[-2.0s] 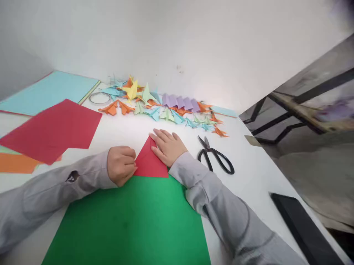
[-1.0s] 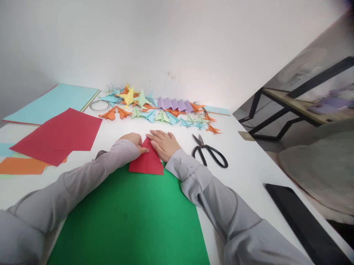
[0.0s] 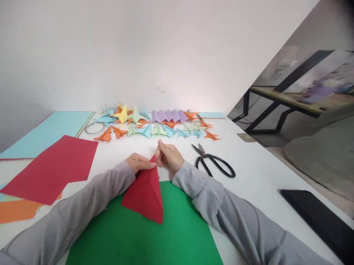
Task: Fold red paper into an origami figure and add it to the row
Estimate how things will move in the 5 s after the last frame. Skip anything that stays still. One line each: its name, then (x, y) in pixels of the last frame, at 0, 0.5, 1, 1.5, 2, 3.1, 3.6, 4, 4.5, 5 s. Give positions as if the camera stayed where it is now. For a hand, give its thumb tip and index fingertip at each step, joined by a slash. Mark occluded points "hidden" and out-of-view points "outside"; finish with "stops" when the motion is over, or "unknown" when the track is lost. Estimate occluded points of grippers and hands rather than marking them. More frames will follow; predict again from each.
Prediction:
folded red origami paper: (146, 193) (149, 199) (152, 190) (161, 180) (162, 182) (150, 194) (148, 194) (147, 195) (147, 201) (146, 204)
left hand: (159, 165)/(158, 171) (161, 167)/(160, 167) (159, 166)/(156, 168) (152, 174)/(137, 184) (149, 177)/(133, 183) (163, 172)/(161, 173) (163, 173)/(161, 173) (162, 173)/(161, 173) (163, 169)/(157, 176) (163, 170)/(163, 171)
right hand: (156, 141)/(157, 157) (148, 160)/(158, 163) (154, 149)/(164, 156) (165, 141)/(173, 151) (165, 142)/(174, 152) (153, 153)/(159, 164) (159, 143)/(159, 163) (155, 147)/(160, 162) (150, 158)/(159, 163) (150, 159)/(158, 166)

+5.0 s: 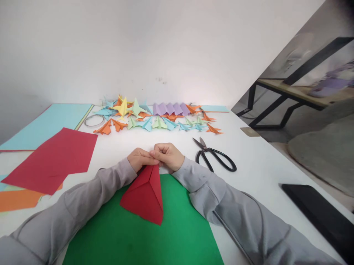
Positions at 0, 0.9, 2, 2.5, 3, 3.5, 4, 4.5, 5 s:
folded red origami paper: (145, 195) (150, 191) (156, 185) (150, 177) (159, 182) (148, 171) (146, 162) (147, 173) (154, 177)
left hand: (162, 163)/(163, 163) (163, 162)/(146, 169) (151, 144)/(144, 159) (155, 149)/(150, 153) (152, 144)/(150, 155) (140, 135)/(139, 144) (145, 139)/(141, 143) (155, 144)/(147, 155) (155, 148)/(148, 151)
right hand: (149, 151)/(157, 159) (153, 146)/(162, 156) (161, 138)/(169, 151) (149, 153)/(157, 162) (150, 161)/(162, 165) (148, 157)/(162, 165) (153, 153)/(162, 164) (144, 160)/(147, 169) (144, 164)/(147, 170)

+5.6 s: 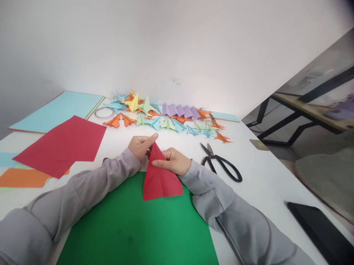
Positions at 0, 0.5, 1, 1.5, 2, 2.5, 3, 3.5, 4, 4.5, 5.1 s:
folded red origami paper: (160, 177) (160, 175) (162, 166) (164, 174) (177, 160) (165, 173) (151, 151) (162, 137) (156, 148) (156, 147) (154, 144)
left hand: (160, 137)/(154, 150) (161, 139)/(153, 150) (164, 144)/(159, 147) (170, 154)/(161, 162) (169, 158)/(155, 166) (168, 155)/(165, 155) (153, 134)/(150, 135) (156, 137)/(160, 136) (151, 155)/(153, 156) (149, 153)/(149, 154) (148, 152)/(148, 152)
right hand: (152, 163)/(154, 169) (153, 169)/(151, 165) (162, 143)/(160, 156) (164, 142)/(170, 150) (181, 130)/(184, 137) (164, 141)/(168, 149) (158, 150)/(163, 155) (169, 142)/(166, 139) (162, 156)/(157, 156) (162, 156)/(161, 155) (159, 154)/(159, 154)

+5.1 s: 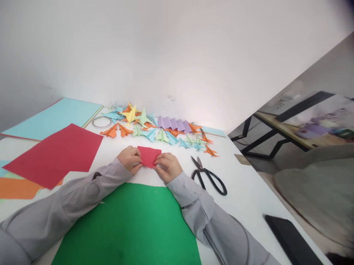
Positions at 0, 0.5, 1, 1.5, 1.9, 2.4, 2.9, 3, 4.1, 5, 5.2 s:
left hand: (143, 163)/(142, 164) (156, 171)/(158, 175) (154, 172)/(154, 173) (145, 161)/(142, 164) (144, 157)/(142, 161) (146, 160)/(143, 164) (145, 165)/(141, 168) (145, 165)/(141, 168) (145, 165)/(142, 167) (146, 165)/(152, 157) (146, 165)/(152, 157)
right hand: (153, 166)/(154, 166) (155, 166)/(151, 165) (155, 169)/(153, 170) (155, 161)/(156, 167) (157, 160)/(160, 166) (157, 161)/(160, 167) (156, 165)/(160, 171) (156, 165)/(160, 171) (156, 166)/(159, 170) (156, 166)/(154, 158) (156, 167)/(154, 158)

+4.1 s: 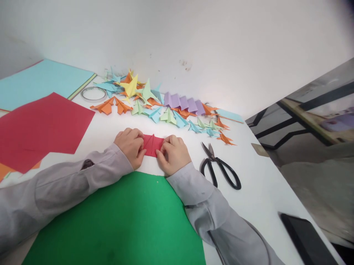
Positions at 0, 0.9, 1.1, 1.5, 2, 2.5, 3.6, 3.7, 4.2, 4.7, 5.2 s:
left hand: (144, 149)/(140, 151) (145, 149)/(153, 140) (145, 149)/(153, 140) (145, 149)/(154, 140) (145, 150)/(153, 140) (145, 150)/(154, 142) (145, 150)/(154, 142) (144, 150)/(153, 141) (137, 148)/(148, 141) (147, 151)/(150, 149) (151, 153)/(157, 153)
right hand: (157, 151)/(161, 156) (158, 151)/(155, 141) (157, 152)/(155, 141) (157, 152)/(154, 146) (158, 151)/(154, 144) (157, 151)/(154, 145) (153, 157)/(148, 156) (154, 157)/(149, 155) (155, 160)/(147, 156) (153, 155)/(149, 152) (159, 152)/(153, 152)

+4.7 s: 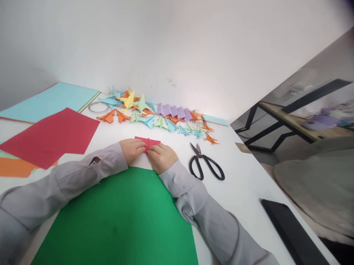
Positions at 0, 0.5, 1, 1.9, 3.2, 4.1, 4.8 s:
folded red origami paper: (148, 144) (150, 147) (146, 148) (148, 147) (153, 149) stops
right hand: (149, 154)/(145, 153) (152, 150)/(148, 151) (152, 150)/(147, 151) (156, 148)/(150, 148) (151, 150)/(151, 149) (155, 152)/(152, 151) (153, 151)/(151, 147)

